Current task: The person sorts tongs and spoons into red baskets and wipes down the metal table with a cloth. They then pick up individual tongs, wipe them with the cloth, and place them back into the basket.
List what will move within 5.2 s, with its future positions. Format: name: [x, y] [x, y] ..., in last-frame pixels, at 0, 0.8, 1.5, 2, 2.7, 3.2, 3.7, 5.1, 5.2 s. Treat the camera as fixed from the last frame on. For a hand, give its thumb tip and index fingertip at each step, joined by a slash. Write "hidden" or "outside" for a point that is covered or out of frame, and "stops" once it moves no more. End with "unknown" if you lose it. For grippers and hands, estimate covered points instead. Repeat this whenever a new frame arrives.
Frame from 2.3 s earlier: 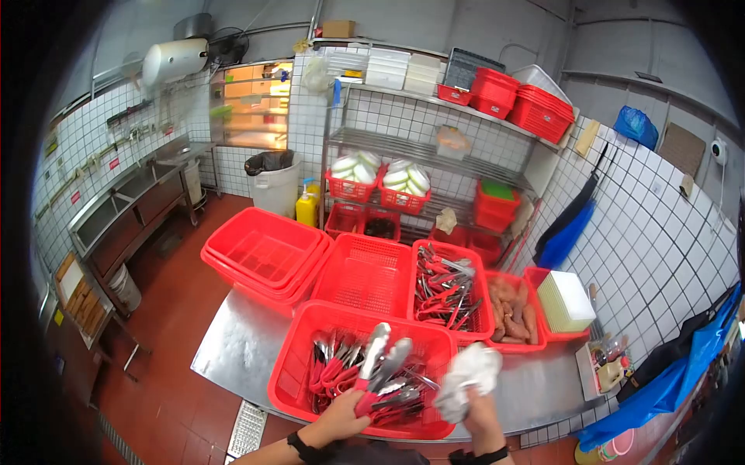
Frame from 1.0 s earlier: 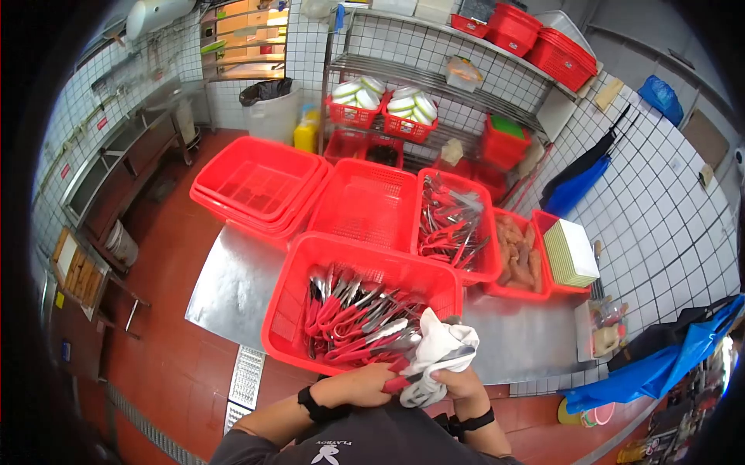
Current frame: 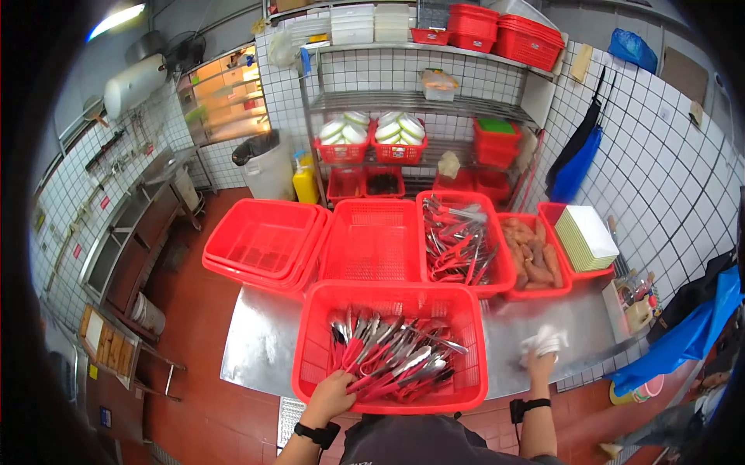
white cloth: [544, 343] [536, 348] [528, 354] [528, 354] [528, 354] [528, 354] [522, 338] [492, 340] [508, 339]
red-handled metal tongs: [378, 374] [386, 364] [387, 351] hidden hidden hidden hidden hidden hidden
red-handled metal tongs: hidden hidden hidden hidden [460, 256] [393, 251] [344, 344] [393, 377] [376, 374]
left hand: [355, 393]/[355, 383] [372, 389]/[370, 363] [371, 372]/[365, 350] [437, 271]/[438, 247] [444, 270]/[442, 259] [368, 280]/[373, 274] [333, 364]/[360, 367] [376, 410]/[378, 376] [367, 415]/[370, 379]
right hand: [531, 345]/[542, 341] [505, 358]/[529, 351] [495, 369]/[513, 368] [499, 377]/[511, 371] [500, 373]/[512, 366] [500, 370]/[508, 371] [513, 344]/[520, 333] [512, 334]/[505, 323] [514, 339]/[508, 327]

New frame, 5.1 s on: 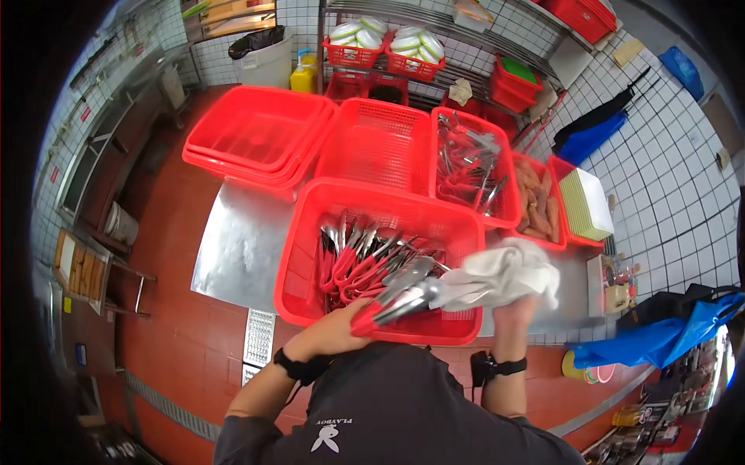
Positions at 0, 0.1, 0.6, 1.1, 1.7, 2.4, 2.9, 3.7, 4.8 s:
white cloth: [503, 277] [518, 280] [442, 302] [490, 297] [444, 310] [441, 306] [488, 295] [477, 300] [496, 320]
red-handled metal tongs: [396, 300] [377, 294] [457, 325] [437, 330] [430, 292] [447, 327] [432, 333] [449, 291] [416, 306]
left hand: [373, 337]/[377, 296] [363, 343]/[368, 300] [414, 353]/[419, 315] [392, 353]/[400, 317] [401, 341]/[388, 314] [407, 352]/[411, 316] [398, 353]/[400, 320] [412, 328]/[403, 303] [390, 328]/[380, 288]
right hand: [528, 276]/[521, 263] [526, 282]/[521, 268] [446, 315]/[446, 293] [477, 307]/[484, 293] [438, 319]/[434, 311] [434, 324]/[435, 301] [479, 309]/[491, 282] [467, 310]/[478, 288] [480, 321]/[480, 326]

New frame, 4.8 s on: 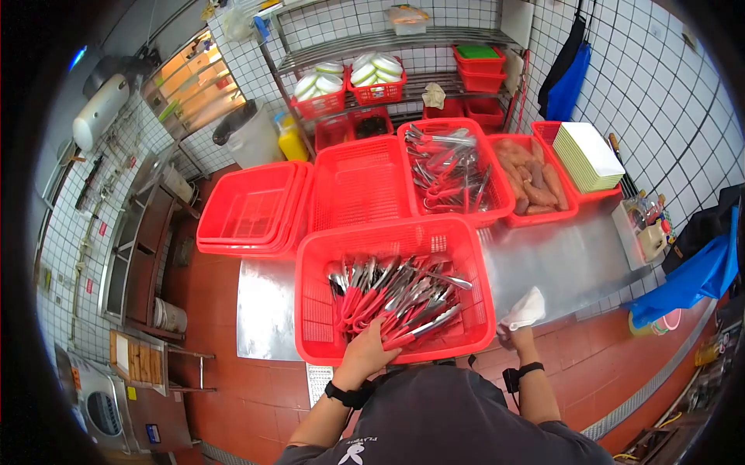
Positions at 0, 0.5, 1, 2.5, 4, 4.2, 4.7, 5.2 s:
white cloth: [523, 312] [523, 310] [524, 310] [538, 300] [533, 430] [525, 422] [558, 422] [582, 321]
red-handled metal tongs: hidden hidden hidden [474, 190] [289, 428] [301, 420] [407, 363] [444, 330]
left hand: [398, 350]/[381, 316] [406, 339]/[395, 308] [404, 334]/[396, 310] [478, 212]/[470, 216] [328, 437]/[326, 432] [344, 434]/[343, 430] [447, 391]/[444, 387] [474, 364]/[468, 359]
right hand: [506, 318]/[508, 323] [504, 321]/[509, 325] [505, 318]/[511, 329] [520, 306]/[537, 299] [521, 435]/[535, 420] [525, 433]/[539, 420] [550, 420]/[558, 409] [571, 334]/[573, 325]

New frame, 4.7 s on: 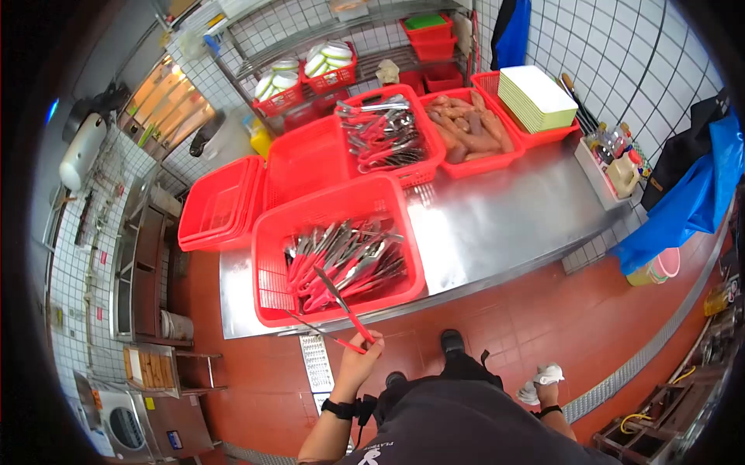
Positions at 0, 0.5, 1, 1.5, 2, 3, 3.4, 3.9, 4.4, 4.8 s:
white cloth: [541, 381] [537, 265] [400, 258] [400, 200] [445, 211] [519, 231] [515, 239] [521, 229] [520, 239] [482, 287]
red-handled metal tongs: [335, 314] [366, 279] [403, 267] [334, 250] [370, 261] [350, 236] hidden hidden hidden hidden
red-handled wide-tipped tongs: hidden hidden hidden hidden hidden hidden hidden hidden [374, 101] [279, 150]
left hand: [378, 342]/[378, 339] [401, 312]/[396, 308] [382, 312]/[383, 290] [324, 292]/[324, 276] [343, 298]/[342, 279] [357, 256]/[340, 240] [375, 162]/[369, 150] [376, 155]/[370, 148] [372, 118]/[372, 105] [251, 206]/[245, 188]
right hand: [532, 380]/[540, 367] [525, 279]/[528, 269] [398, 246]/[394, 238] [392, 209]/[392, 205] [463, 200]/[467, 190] [508, 232]/[517, 222] [507, 243]/[515, 233] [512, 228]/[520, 219] [513, 239]/[529, 232] [508, 261]/[494, 264]

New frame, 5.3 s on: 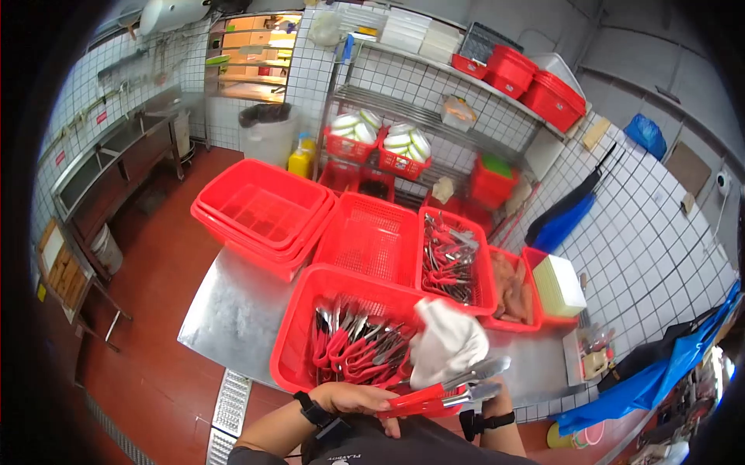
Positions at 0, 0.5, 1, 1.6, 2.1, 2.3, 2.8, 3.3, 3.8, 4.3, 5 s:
white cloth: [447, 343] [431, 367] [441, 366] [434, 364] [440, 369] [447, 367] [464, 365] [476, 382] [461, 396] [519, 401] [529, 411]
red-handled wide-tipped tongs: [445, 392] [405, 357] [409, 367] [431, 370] [436, 369] [436, 371] [439, 378] [426, 346] [450, 384] [345, 346] [382, 336]
left hand: [388, 407]/[407, 417] [380, 410]/[384, 408] [386, 413]/[387, 405] [395, 417]/[388, 413] [403, 417]/[394, 420] [399, 417]/[394, 421] [397, 413]/[395, 416] [396, 392]/[398, 376] [405, 402]/[409, 385] [320, 373]/[312, 353] [385, 354]/[375, 336]
right hand: [509, 352]/[499, 348] [445, 385]/[431, 360] [434, 380]/[450, 359] [429, 398]/[431, 388] [442, 388]/[441, 380] [455, 378]/[457, 370] [474, 368]/[483, 359] [493, 377]/[485, 366] [477, 389]/[475, 377] [547, 386]/[537, 381] [548, 400]/[540, 398]

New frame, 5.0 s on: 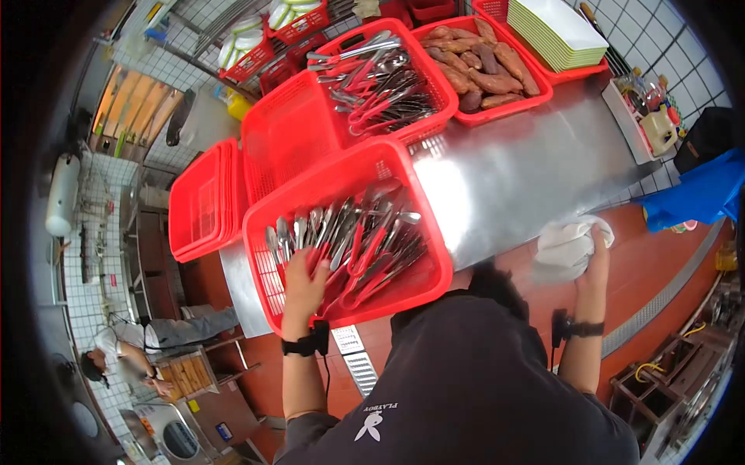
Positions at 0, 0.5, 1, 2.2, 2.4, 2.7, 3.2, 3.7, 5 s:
white cloth: [570, 246] [577, 215] [561, 190] stops
left hand: [324, 265]/[308, 250] [394, 258]/[370, 232] [390, 253]/[369, 238] [378, 283]/[339, 254] [377, 283]/[341, 254] [375, 282]/[339, 251] [357, 288]/[329, 249] [368, 267]/[331, 235] [413, 267]/[372, 246]
right hand: [594, 225]/[585, 220] [578, 202]/[581, 201] [549, 185]/[557, 179] stops

